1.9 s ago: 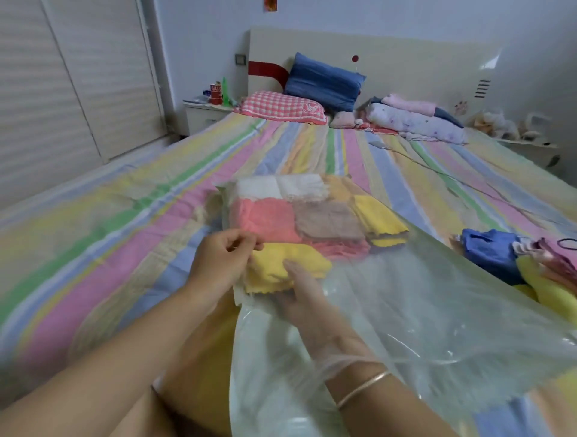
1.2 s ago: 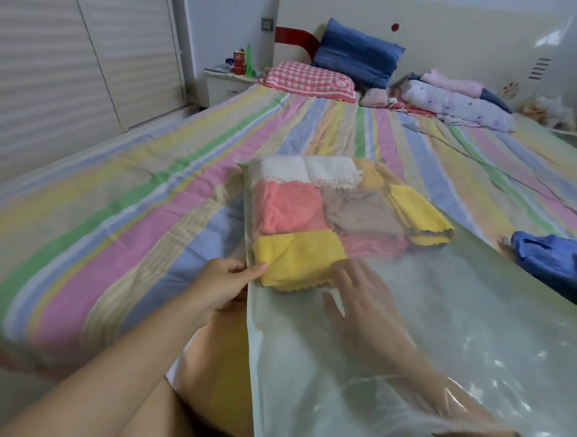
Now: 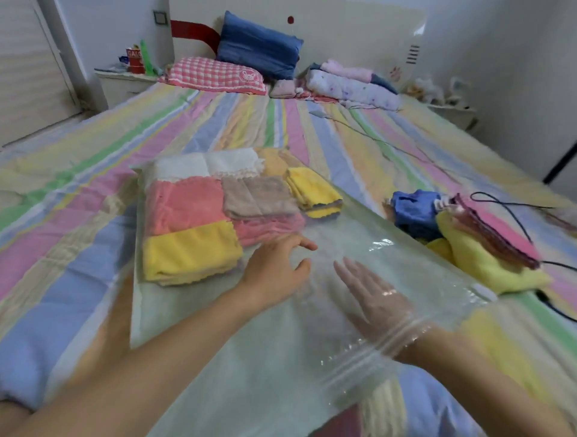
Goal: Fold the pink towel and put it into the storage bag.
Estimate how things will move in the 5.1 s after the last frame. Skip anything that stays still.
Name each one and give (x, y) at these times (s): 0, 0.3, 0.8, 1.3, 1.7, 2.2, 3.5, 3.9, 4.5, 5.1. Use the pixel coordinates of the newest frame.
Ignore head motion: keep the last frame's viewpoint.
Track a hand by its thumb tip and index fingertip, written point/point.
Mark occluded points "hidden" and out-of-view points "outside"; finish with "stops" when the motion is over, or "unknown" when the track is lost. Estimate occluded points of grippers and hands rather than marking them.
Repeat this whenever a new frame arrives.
bright pink and grey towel: (498, 228) (498, 228) (489, 214) (497, 217) (495, 205) (369, 188) (336, 289) (344, 295) (317, 312) (304, 274)
left hand: (312, 259)/(317, 246) (392, 275)/(389, 256) (395, 272)/(397, 262) (396, 266)/(406, 266) (389, 267)/(405, 267) (291, 193)/(302, 210) (300, 275)/(298, 255) (313, 265)/(295, 271) (310, 273)/(311, 273) (306, 254)/(307, 262)
right hand: (334, 312)/(342, 254) (465, 311)/(450, 320) (487, 237)/(497, 215) (536, 212)/(516, 205) (504, 209)/(489, 215) (426, 157)/(414, 153) (360, 292)/(358, 274) (381, 272)/(400, 286) (328, 264)/(341, 270) (283, 330)/(288, 267)

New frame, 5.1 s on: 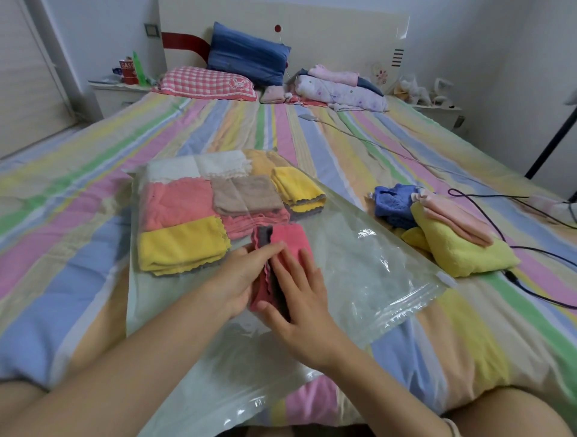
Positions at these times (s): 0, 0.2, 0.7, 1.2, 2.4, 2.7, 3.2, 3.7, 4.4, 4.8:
clear plastic storage bag: (257, 266) (257, 266) (257, 266) (262, 260) (270, 262) (271, 253) stops
bright pink and grey towel: (281, 257) (279, 279) (323, 286) (383, 303) (286, 285) (222, 263) (202, 240) (198, 238) (191, 243) (195, 255)
left hand: (284, 240)/(287, 248) (275, 250)/(275, 255) (318, 247)/(308, 237) (311, 350)/(304, 341) (298, 252)/(311, 245) (209, 208)/(230, 209) (147, 247)/(150, 260) (146, 253)/(150, 264) (143, 259)/(144, 277) (142, 269)/(141, 282)
right hand: (261, 303)/(268, 252) (300, 280)/(292, 264) (323, 292)/(315, 284) (381, 302)/(381, 300) (272, 259)/(268, 259) (218, 230)/(223, 234) (170, 240)/(194, 242) (163, 233)/(178, 243) (163, 255)/(161, 233) (152, 286)/(151, 250)

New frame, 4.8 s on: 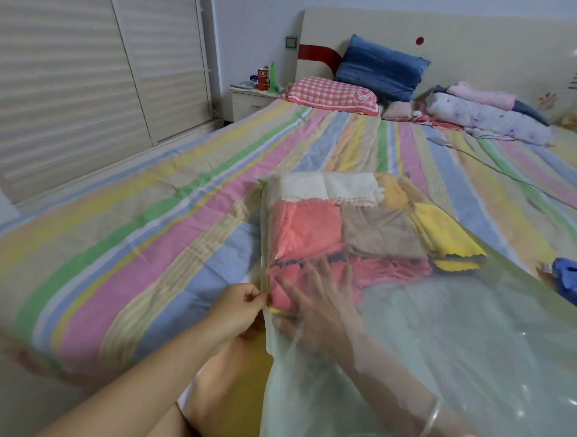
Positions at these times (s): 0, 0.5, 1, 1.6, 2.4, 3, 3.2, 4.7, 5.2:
clear plastic storage bag: (397, 306) (403, 311) (403, 311) (403, 311) (403, 311) (403, 311) (403, 311) (427, 336) (438, 338)
bright pink and grey towel: (311, 285) (303, 270) stops
light pink towel: outside outside outside outside (476, 363) (444, 382) (467, 398) hidden hidden
left hand: (266, 292)/(265, 308) (399, 287)/(389, 295) outside outside (453, 273)/(488, 322) (484, 344)/(483, 357) (520, 357)/(490, 354) (562, 418)/(535, 418) outside
right hand: (274, 315)/(277, 273) (373, 371)/(363, 312) outside outside (546, 366)/(509, 359) (495, 362)/(478, 341) (513, 407)/(459, 389) unknown

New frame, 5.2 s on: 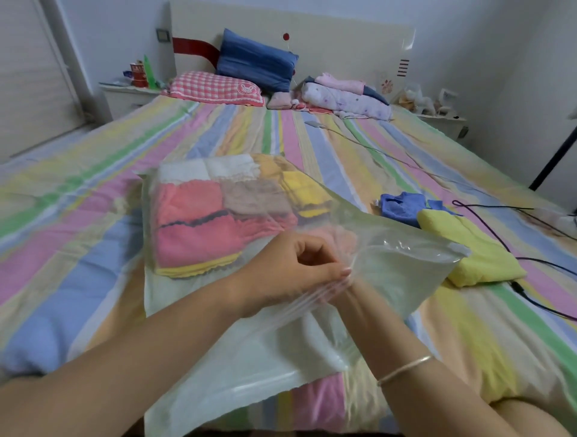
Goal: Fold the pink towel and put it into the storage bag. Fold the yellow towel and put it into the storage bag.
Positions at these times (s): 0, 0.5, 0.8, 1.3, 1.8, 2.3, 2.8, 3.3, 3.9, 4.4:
fluffy pale yellow towel: (473, 250) (473, 250) (473, 250) (473, 250) (473, 250) (466, 242) (493, 216) (398, 244) (382, 297) (448, 303)
left hand: (347, 270)/(344, 274) (221, 226)/(230, 225) (237, 229)/(230, 207) (247, 236)/(249, 219) (381, 260)/(389, 255) (392, 294)/(392, 289) (400, 275)/(412, 272) (374, 215)/(390, 251) (373, 266)/(390, 290) (366, 368)/(348, 323)

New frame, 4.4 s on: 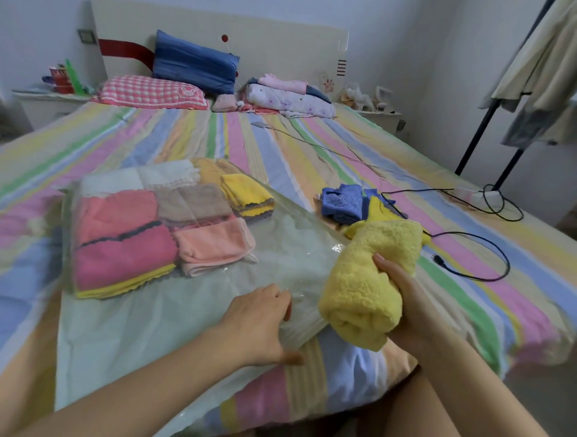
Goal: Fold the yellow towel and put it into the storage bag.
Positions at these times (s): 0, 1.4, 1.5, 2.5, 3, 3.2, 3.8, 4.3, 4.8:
fluffy pale yellow towel: (370, 281) (314, 315) (304, 298) (282, 232) (272, 232) (272, 237) (285, 230) (286, 234) (288, 230)
left hand: (304, 354)/(286, 314) (278, 267)/(268, 274) (277, 272)/(266, 278) (260, 230)/(266, 244) (270, 235)/(269, 226) (263, 225)/(268, 224) (248, 244)/(244, 216) (285, 250)/(288, 232) (314, 232)/(313, 232)
right hand: (371, 256)/(353, 261) (311, 291)/(298, 306) (297, 266)/(289, 288) (279, 210)/(292, 215) (278, 230)/(277, 225) (250, 283)/(266, 227) (274, 250)/(273, 220) (282, 277)/(284, 244) (401, 247)/(387, 239)

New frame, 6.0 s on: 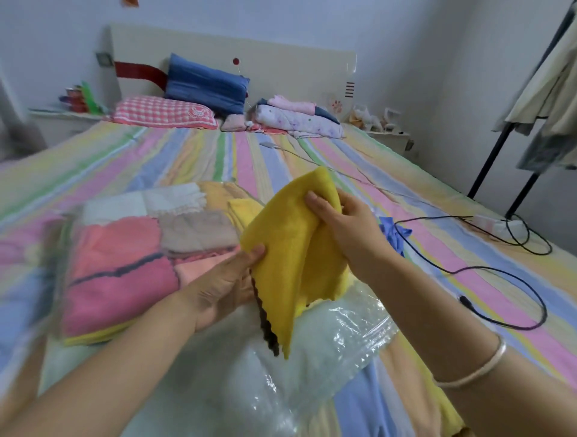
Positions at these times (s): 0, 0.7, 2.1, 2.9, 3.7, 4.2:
yellow towel with dark scalloped edge: (296, 252) (225, 340) (310, 376) (378, 362) (342, 390) hidden
left hand: (270, 250)/(279, 249) (195, 321)/(189, 316) (272, 310)/(269, 280) (266, 387)/(271, 385) (281, 326)/(283, 330) (273, 326)/(280, 316)
right hand: (305, 191)/(306, 195) (259, 314)/(252, 316) (304, 366)/(305, 347) (386, 352)/(384, 352) (339, 379)/(333, 385) unknown

